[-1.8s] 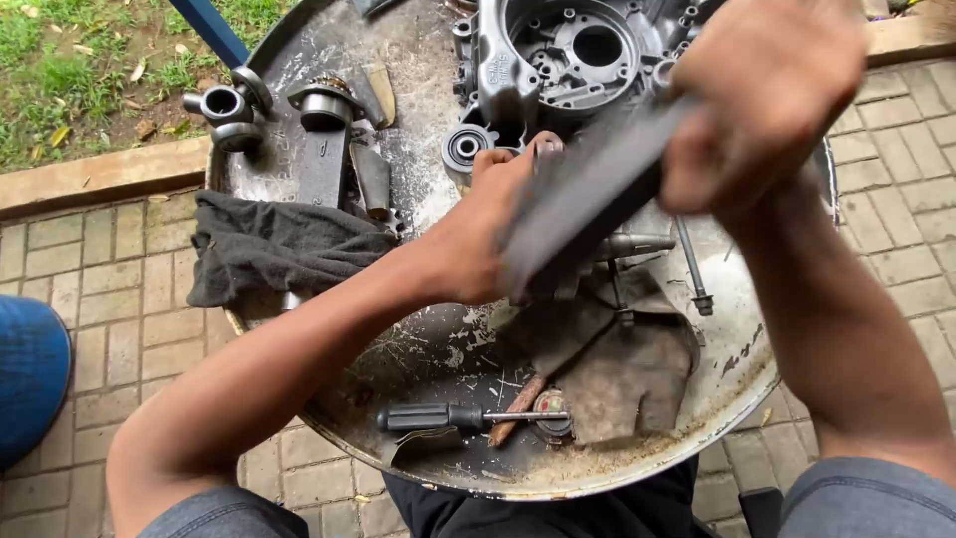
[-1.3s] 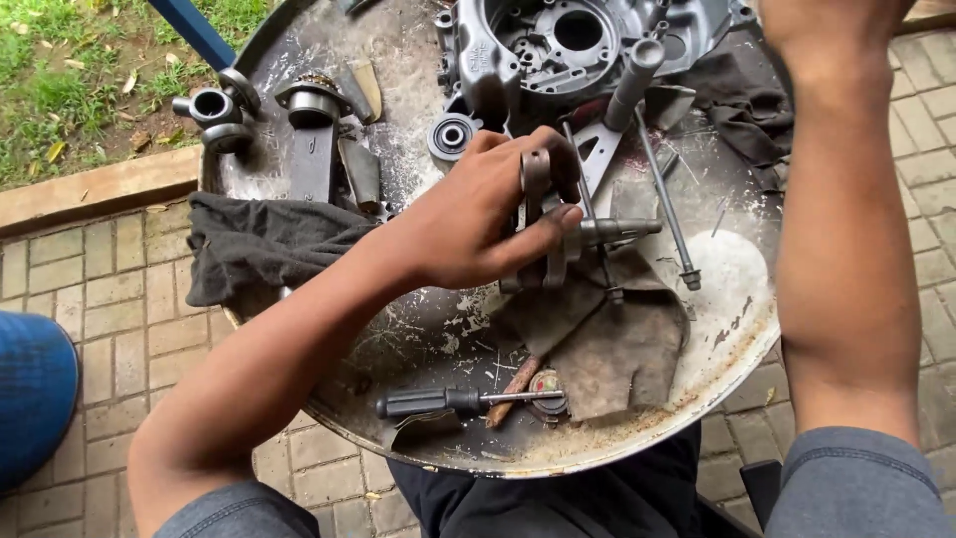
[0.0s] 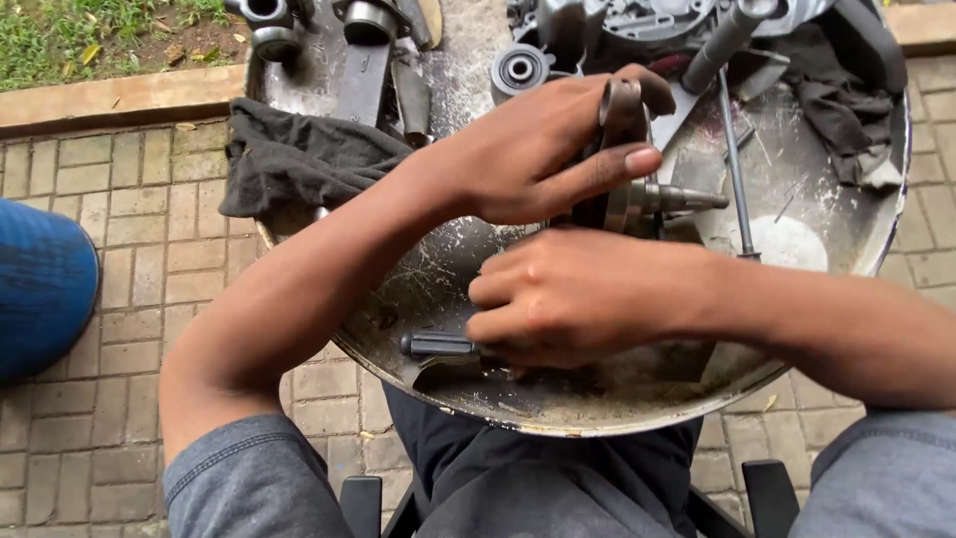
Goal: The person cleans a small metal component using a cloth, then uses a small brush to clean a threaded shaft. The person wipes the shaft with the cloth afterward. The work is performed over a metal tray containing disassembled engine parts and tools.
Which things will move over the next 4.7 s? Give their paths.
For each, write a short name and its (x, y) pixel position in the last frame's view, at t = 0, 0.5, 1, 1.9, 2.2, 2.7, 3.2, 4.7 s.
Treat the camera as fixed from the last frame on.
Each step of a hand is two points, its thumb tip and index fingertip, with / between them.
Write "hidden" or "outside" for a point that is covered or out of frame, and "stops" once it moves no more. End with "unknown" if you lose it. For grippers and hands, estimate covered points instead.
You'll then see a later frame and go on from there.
thin brown sandpaper-wrapped stick: (541, 344) (543, 345) (528, 356) (622, 126) (634, 118) (628, 75) (659, 102) (678, 86)
black-handled screwdriver: (456, 347) (456, 347) (493, 362) (484, 352) stops
left hand: (647, 159)/(633, 151) (649, 155)/(633, 147) (654, 157)/(666, 117) (632, 153)/(629, 156) (626, 153)/(625, 150) (643, 147)/(648, 139) (633, 145)/(639, 145) (639, 146)/(646, 140)
right hand: (482, 350)/(510, 333) (597, 356)/(524, 369) (533, 355)/(568, 336) (616, 114)/(645, 103) (594, 148)/(640, 60) (626, 78)/(626, 51) (608, 122)/(636, 55) (646, 79)/(646, 62)

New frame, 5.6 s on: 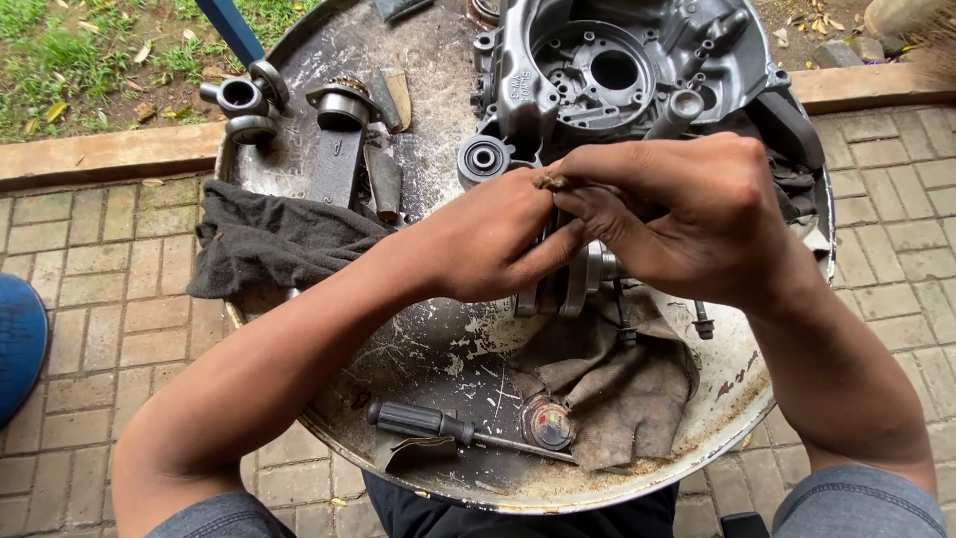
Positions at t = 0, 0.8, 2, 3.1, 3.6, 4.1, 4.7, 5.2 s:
thin brown sandpaper-wrapped stick: (597, 188) (589, 215) (606, 181) (602, 198) (598, 190) (593, 199) (594, 204) (590, 207)
left hand: (592, 232)/(598, 230) (580, 251)/(594, 243) (597, 250)/(578, 242) (589, 245)/(618, 221) (592, 242)/(619, 214) (587, 237)/(608, 217) (590, 238)/(615, 217) (586, 242)/(602, 236)
right hand: (571, 191)/(566, 165) (562, 230)/(552, 167) (618, 188)/(554, 173) (577, 220)/(564, 184) (582, 207)/(577, 167) (579, 212)/(559, 173) (582, 217)/(557, 181) (571, 218)/(540, 184)

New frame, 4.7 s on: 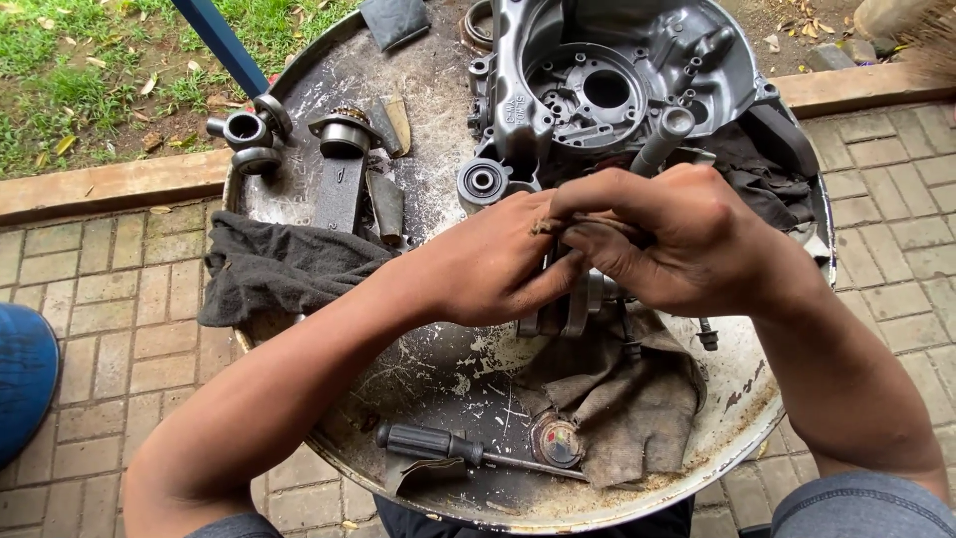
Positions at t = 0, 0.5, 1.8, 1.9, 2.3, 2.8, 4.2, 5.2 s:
thin brown sandpaper-wrapped stick: (590, 226) (587, 229) (612, 196) (591, 230) (594, 210) (589, 226) (595, 218) (603, 213)
left hand: (588, 259)/(612, 237) (585, 263)/(600, 256) (596, 260)/(602, 244) (582, 265)/(614, 244) (595, 257)/(621, 226) (588, 257)/(634, 213) (589, 263)/(570, 266) (590, 261)/(615, 239)
right hand: (579, 239)/(554, 205) (569, 240)/(537, 208) (591, 208)/(576, 179) (571, 248)/(551, 219) (581, 221)/(565, 196) (560, 245)/(536, 171) (586, 234)/(549, 197) (568, 241)/(550, 199)

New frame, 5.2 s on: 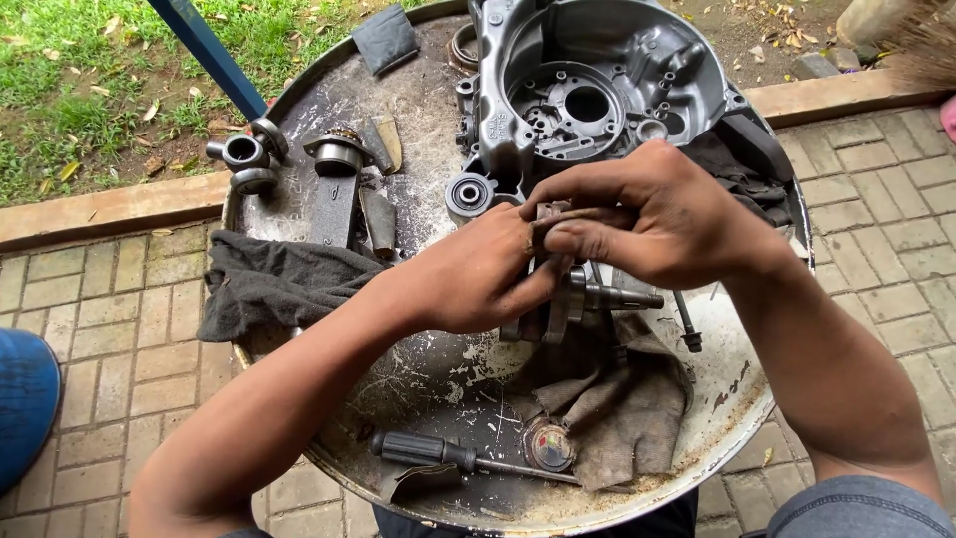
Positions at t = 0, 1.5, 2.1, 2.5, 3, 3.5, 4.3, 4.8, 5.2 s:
steel crankshaft with connecting rod: (554, 297) (543, 300) (547, 300) (547, 300) (548, 298) (548, 299) (546, 307) (544, 305) (541, 312)
thin brown sandpaper-wrapped stick: (583, 220) (557, 218) (585, 159) (567, 198) (567, 199) (550, 213) (569, 214) stops
left hand: (572, 265)/(597, 244) (557, 265)/(561, 258) (569, 265)/(570, 255) (565, 268)/(533, 269) (562, 265)/(544, 264) (563, 268)/(548, 265) (567, 265)/(568, 259) (560, 267)/(531, 272) (559, 276)/(531, 285)
right hand: (551, 247)/(533, 208) (525, 242)/(521, 200) (581, 181)/(559, 189) (550, 225)/(518, 205) (554, 224)/(516, 212) (549, 228)/(517, 214) (550, 229)/(524, 215) (557, 219)/(532, 217) (554, 217)/(539, 232)

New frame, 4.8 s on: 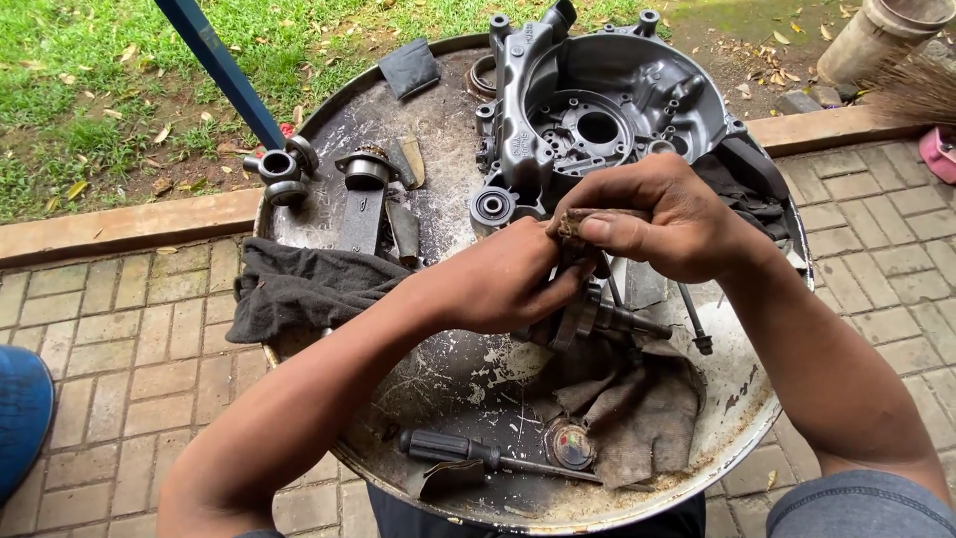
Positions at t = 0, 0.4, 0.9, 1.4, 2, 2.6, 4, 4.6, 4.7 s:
thin brown sandpaper-wrapped stick: (592, 218) (595, 220) (631, 139) (603, 221) (602, 225) (600, 225) (566, 254) (557, 256) (556, 292)
left hand: (581, 274)/(554, 278) (582, 280)/(554, 290) (592, 277)/(583, 272) (595, 275)/(597, 260) (600, 267)/(594, 255) (591, 256)/(582, 225) (572, 224)/(563, 222) stops
right hand: (582, 227)/(556, 227) (580, 224)/(564, 240) (642, 156)/(617, 133) (608, 233)/(604, 211) (615, 211)/(605, 208) (604, 230)/(591, 214) (575, 268)/(566, 241) (578, 276)/(555, 252) (573, 304)/(550, 275)

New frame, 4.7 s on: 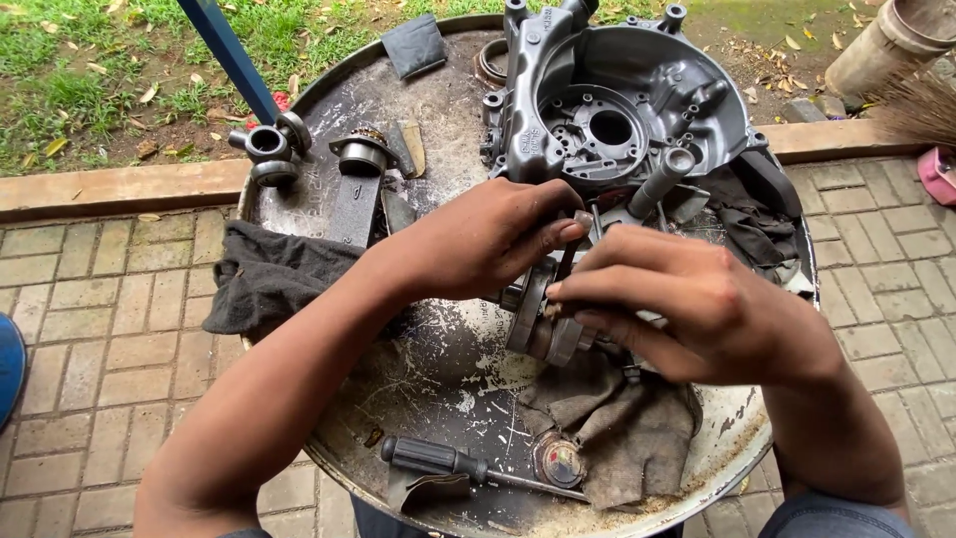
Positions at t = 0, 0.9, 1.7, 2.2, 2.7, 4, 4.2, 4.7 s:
steel crankshaft with connecting rod: (557, 318) (547, 293) (559, 309) (583, 314) (598, 294) (584, 334) (578, 335) (571, 356)
thin brown sandpaper-wrapped stick: (560, 309) hidden (608, 311) (630, 278) (636, 314) (624, 351) (635, 365) (645, 211)
left hand: (580, 236)/(564, 233) (584, 234)/(571, 228) (583, 232)/(581, 224) (603, 276)/(593, 244) (596, 325)/(587, 279) (546, 409)/(631, 236) (543, 408)/(614, 272) (529, 421)/(616, 302)
right hand: (577, 323)/(555, 291) (550, 397)/(548, 391) (621, 339)/(620, 319) (663, 274)/(637, 268) (641, 343)/(616, 323) (632, 362)/(617, 355) (639, 375)/(614, 365) (653, 216)/(642, 203)

